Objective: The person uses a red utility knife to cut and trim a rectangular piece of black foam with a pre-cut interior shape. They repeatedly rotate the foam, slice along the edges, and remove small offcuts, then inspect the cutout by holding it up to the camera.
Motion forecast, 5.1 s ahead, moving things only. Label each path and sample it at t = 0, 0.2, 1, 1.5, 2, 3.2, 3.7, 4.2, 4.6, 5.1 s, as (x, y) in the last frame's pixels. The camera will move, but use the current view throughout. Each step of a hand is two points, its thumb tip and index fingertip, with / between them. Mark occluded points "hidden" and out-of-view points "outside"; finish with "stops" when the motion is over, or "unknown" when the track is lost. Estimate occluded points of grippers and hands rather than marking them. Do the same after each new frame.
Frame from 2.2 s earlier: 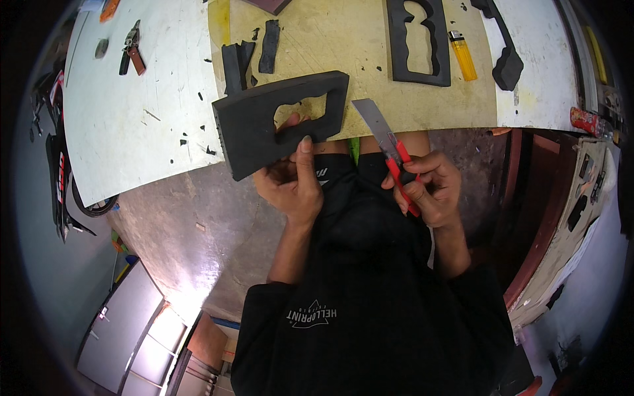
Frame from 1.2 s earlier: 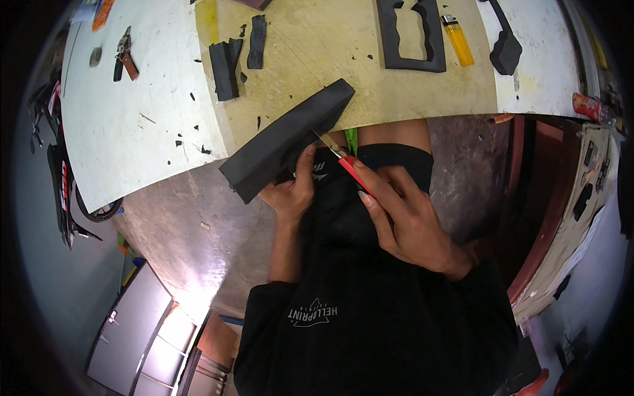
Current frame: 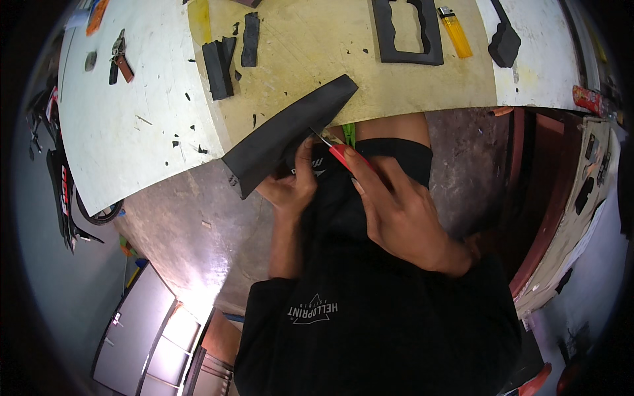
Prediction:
red utility knife: (341, 154) (341, 153) (344, 151) (347, 153) (348, 152) (348, 150) (343, 146) (348, 150) (344, 141) (350, 149)
left hand: (308, 140)/(270, 123) (306, 139)/(272, 122) (307, 139)/(276, 122) (308, 137)/(280, 122) (312, 136)/(291, 120) (309, 135)/(285, 120) (308, 137)/(278, 120) (310, 135)/(285, 118) (307, 133)/(285, 118) (305, 132)/(281, 115)
right hand: (369, 193)/(354, 150) (370, 190)/(355, 154) (377, 192)/(358, 147) (378, 191)/(361, 150) (380, 190)/(362, 150) (377, 186)/(363, 151) (373, 182)/(358, 147) (377, 185)/(363, 150) stops

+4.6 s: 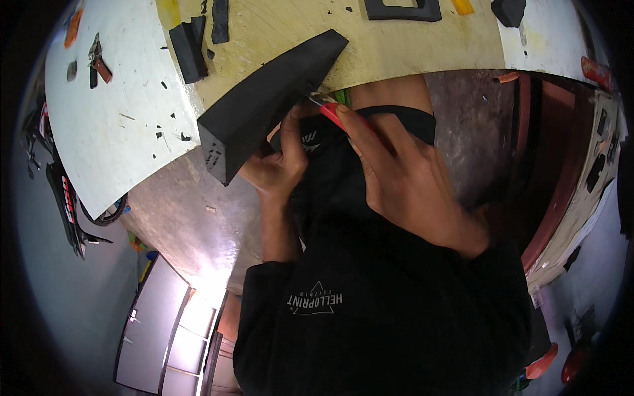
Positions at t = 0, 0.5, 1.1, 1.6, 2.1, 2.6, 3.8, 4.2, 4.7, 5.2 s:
black foam block with wavy cutout: (269, 103) (264, 100) (264, 100) (262, 97) (263, 99) (239, 83) (266, 103) (269, 109) (263, 102) (262, 101)
red utility knife: (332, 112) (340, 121) (335, 114) (338, 115) (339, 116) (364, 138) (352, 113) (348, 115) (346, 110) (346, 108)
right hand: (371, 155)/(351, 114) (375, 159)/(356, 120) (372, 153)/(353, 115) (377, 154)/(356, 113) (380, 158)/(358, 118) (397, 172)/(385, 132) (379, 141)/(362, 101) (373, 138)/(358, 106) (369, 132)/(353, 100) (368, 126)/(352, 92)

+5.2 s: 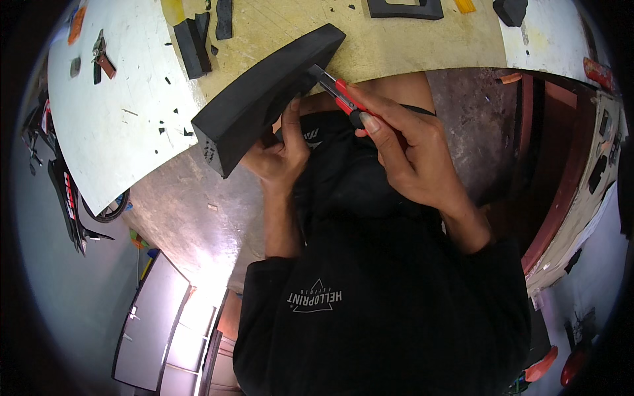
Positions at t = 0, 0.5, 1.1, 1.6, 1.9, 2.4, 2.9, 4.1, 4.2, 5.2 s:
black foam block with wavy cutout: (265, 96) (267, 96) (263, 96) (260, 98) (263, 96) (278, 102) (249, 73) (329, 66) (329, 66) (315, 70)
red utility knife: (348, 103) (347, 103) (353, 109) (358, 114) (348, 122) (339, 103) (439, 115) (412, 72) (413, 73) (421, 88)
left hand: (291, 99)/(263, 86) (293, 101)/(255, 85) (290, 98)/(262, 85) (291, 102)/(258, 87) (291, 101)/(261, 87) (295, 99)/(266, 88) (284, 96)/(266, 80) (283, 102)/(299, 69) (284, 102)/(300, 70) (328, 114)/(312, 86)
right hand: (370, 121)/(354, 87) (370, 123)/(354, 88) (377, 131)/(362, 98) (386, 149)/(368, 108) (381, 153)/(362, 120) (374, 144)/(348, 102) (426, 150)/(431, 114) (376, 126)/(386, 79) (376, 126)/(388, 80) (368, 125)/(397, 91)

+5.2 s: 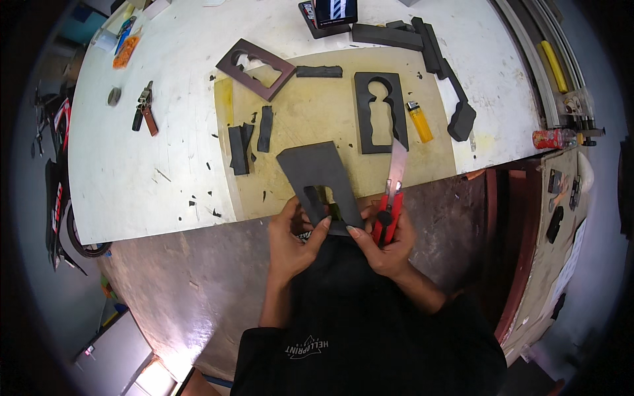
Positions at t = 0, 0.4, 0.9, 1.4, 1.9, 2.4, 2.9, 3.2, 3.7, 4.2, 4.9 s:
black foam block with wavy cutout: (322, 188) (306, 191) (304, 179) (303, 170) (297, 169) (301, 169) (300, 175) (318, 184) (358, 213) (360, 221) (363, 209)
red utility knife: (389, 202) (363, 203) (379, 190) (389, 196) (386, 196) (386, 196) (385, 196) (377, 207) (353, 241) (353, 247) (365, 238)
left hand: (327, 219)/(317, 198) (311, 225)/(298, 202) (298, 216)/(289, 193) (297, 204)/(293, 188) (304, 212)/(290, 191) (306, 214)/(293, 190) (297, 210)/(296, 190) (286, 206)/(304, 185) (308, 218)/(323, 195) (309, 218)/(327, 200) (317, 225)/(324, 202)
right hand: (354, 227)/(374, 205) (340, 232)/(355, 207) (373, 213)/(370, 200) (391, 207)/(381, 196) (388, 207)/(378, 202) (388, 207)/(378, 202) (388, 208)/(376, 199) (382, 216)/(370, 212) (355, 256)/(351, 233) (353, 257)/(354, 236) (351, 249)/(350, 224)

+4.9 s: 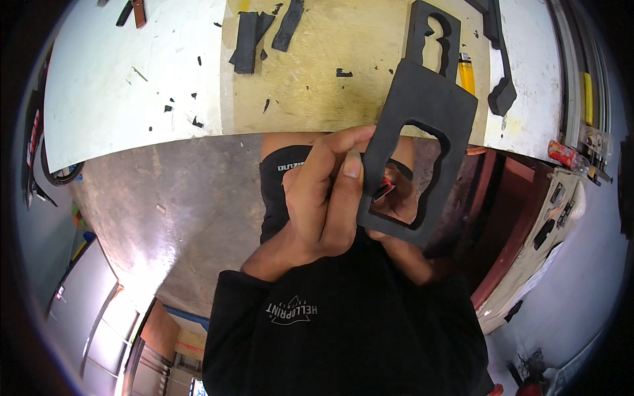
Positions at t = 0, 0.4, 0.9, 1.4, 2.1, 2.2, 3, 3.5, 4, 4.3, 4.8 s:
black foam block with wavy cutout: (416, 151) (414, 154) (419, 153) (412, 150) (422, 146) (426, 147) (432, 153) (432, 157) stops
red utility knife: (384, 186) (380, 184) (382, 180) (371, 184) (375, 174) (379, 176) (383, 183) (390, 179) (383, 184) stops
left hand: (346, 157)/(364, 128) (346, 153)/(362, 127) (346, 152)/(363, 125) (343, 142)/(357, 119) (353, 140)/(368, 116) (355, 140)/(372, 117) (361, 141)/(381, 122) (363, 140)/(383, 120) (367, 140)/(389, 123) stops
right hand: (365, 196)/(370, 165) (374, 194)/(372, 171) (373, 197)/(379, 162) (363, 190)/(361, 175) (365, 184)/(365, 167) (372, 186)/(370, 167) (381, 193)/(377, 169) (382, 187)/(385, 168) (377, 190)/(380, 169) (382, 193)/(385, 170) (381, 192)/(393, 167)

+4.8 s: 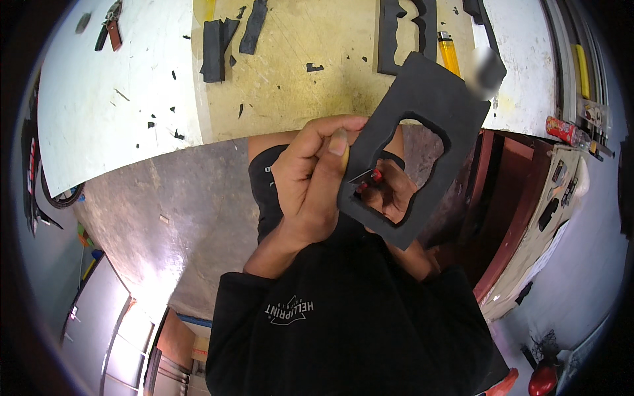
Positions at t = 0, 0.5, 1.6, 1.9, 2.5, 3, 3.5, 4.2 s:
black foam block with wavy cutout: (413, 149) (412, 160) (417, 147) (415, 155) (415, 152) (418, 153) (298, 80) (268, 126)
red utility knife: (371, 179) (373, 182) (371, 174) (370, 181) (372, 178) (376, 176) (398, 160) (331, 154)
left hand: (338, 136)/(360, 120) (340, 138)/(364, 126) (340, 133)/(357, 119) (345, 133)/(367, 123) (343, 134)/(365, 124) (347, 135)/(368, 127) (322, 126)/(306, 91) (292, 127)/(270, 114)
right hand: (365, 186)/(375, 159) (368, 192)/(373, 165) (360, 186)/(364, 173) (368, 185)/(365, 170) (370, 186)/(367, 166) (370, 185)/(370, 169) (402, 167)/(397, 146) (340, 184)/(345, 145)

